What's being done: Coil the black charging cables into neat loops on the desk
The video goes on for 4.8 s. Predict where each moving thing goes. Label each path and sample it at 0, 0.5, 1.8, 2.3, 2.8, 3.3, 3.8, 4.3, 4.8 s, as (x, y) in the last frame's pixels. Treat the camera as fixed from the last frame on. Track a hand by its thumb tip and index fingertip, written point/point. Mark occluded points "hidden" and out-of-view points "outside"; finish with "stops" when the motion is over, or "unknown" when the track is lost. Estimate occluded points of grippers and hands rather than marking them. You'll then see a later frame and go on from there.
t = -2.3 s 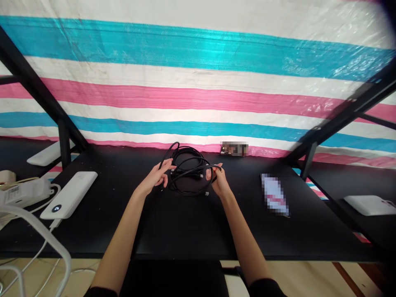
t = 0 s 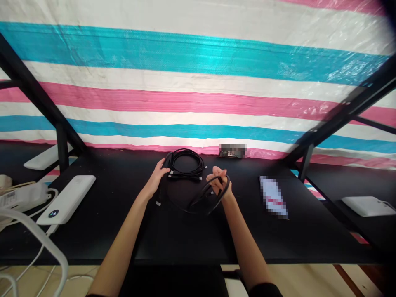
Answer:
black charging cable: (195, 196) (198, 195) (188, 177) (185, 177) (180, 176) (172, 173) (174, 171) (183, 167) (184, 163)
left hand: (168, 167)/(165, 158) (166, 167)/(167, 162) (169, 170)/(170, 165) (165, 167)/(165, 161) (171, 169)/(172, 163) (169, 170)/(168, 162) (169, 164)/(170, 163) (163, 162)/(167, 158) (132, 152)/(143, 148)
right hand: (224, 170)/(217, 179) (234, 164)/(223, 177) (221, 161)/(216, 163) (207, 169)/(204, 161) (197, 173)/(203, 156) (185, 192)/(184, 177) (179, 190)/(176, 189) (196, 186)/(188, 188) (242, 167)/(233, 167)

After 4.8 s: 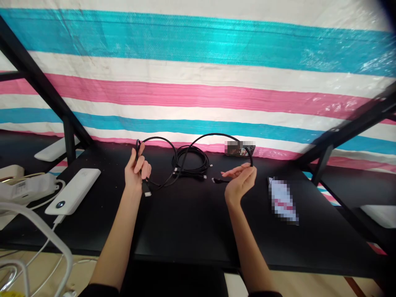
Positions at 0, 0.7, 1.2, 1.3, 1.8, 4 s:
black charging cable: (189, 161) (184, 164) (183, 173) (183, 173) (193, 170) (209, 172)
left hand: (135, 148)/(146, 144) (177, 172)/(189, 173) (192, 179)/(196, 181) (192, 179)/(195, 180) (179, 168)/(186, 176) (145, 200)/(145, 207)
right hand: (251, 168)/(240, 167) (220, 163)/(208, 161) (190, 191)/(188, 176) (189, 192)/(187, 175) (211, 171)/(207, 168) (294, 175)/(282, 168)

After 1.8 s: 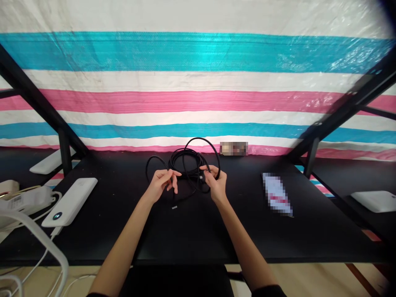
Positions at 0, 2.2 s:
black charging cable: (187, 172) (202, 171)
left hand: (173, 170)/(181, 177) (141, 203)/(142, 210)
right hand: (204, 170)/(200, 168) (280, 168)/(269, 163)

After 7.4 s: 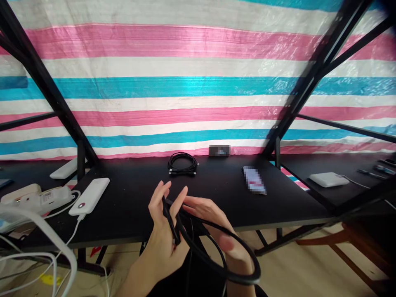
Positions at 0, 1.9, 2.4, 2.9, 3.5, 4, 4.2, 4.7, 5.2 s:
black charging cable: (204, 243) (183, 206) (204, 218) (195, 230) (183, 235) (195, 197) (195, 191) (181, 179) (178, 187)
left hand: (179, 221)/(183, 189) (86, 199)/(67, 180) unknown
right hand: (232, 249)/(191, 201) (234, 201)/(252, 200) (314, 194)/(322, 215) (305, 195)/(305, 216) (204, 199)/(202, 202) (227, 170)/(220, 168) (230, 162)/(222, 163) (188, 162)/(183, 161) (184, 162)/(181, 162)

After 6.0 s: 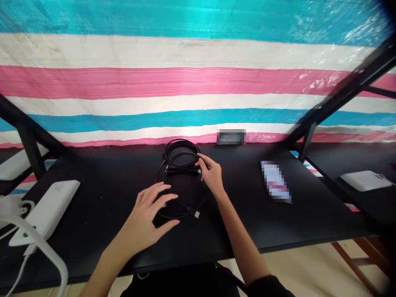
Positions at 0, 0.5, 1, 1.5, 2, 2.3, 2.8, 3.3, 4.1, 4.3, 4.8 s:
black charging cable: (181, 188) (175, 189) (172, 184) (177, 184) (171, 186) (165, 235) outside outside outside outside outside
left hand: (170, 215)/(174, 197) (150, 220)/(150, 220) (139, 217)/(136, 215) (154, 207)/(138, 190) (112, 215)/(109, 199) (98, 256)/(100, 232) outside outside outside/(155, 289) outside/(149, 269) outside/(195, 293)
right hand: (200, 159)/(197, 155) (198, 161)/(195, 155) (210, 154)/(207, 149) (208, 158)/(202, 154) (208, 157)/(203, 154) (198, 186)/(187, 180) outside outside outside outside outside

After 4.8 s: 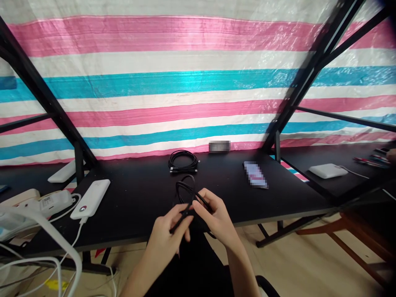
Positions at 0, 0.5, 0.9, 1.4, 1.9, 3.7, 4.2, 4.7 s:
black charging cable: (189, 206) (188, 209) (193, 209) (176, 206) (179, 207) (174, 192) (198, 205) (201, 226)
left hand: (193, 218)/(192, 211) (139, 189)/(146, 197) (154, 193)/(157, 192) (120, 197)/(125, 207) (137, 188)/(143, 187) (122, 192)/(123, 217) unknown
right hand: (193, 201)/(199, 209) (207, 198)/(209, 201) (206, 206)/(216, 206) (200, 211)/(196, 197) (193, 219)/(185, 212) (208, 194)/(201, 198) (265, 198)/(256, 196) (266, 212)/(262, 208)

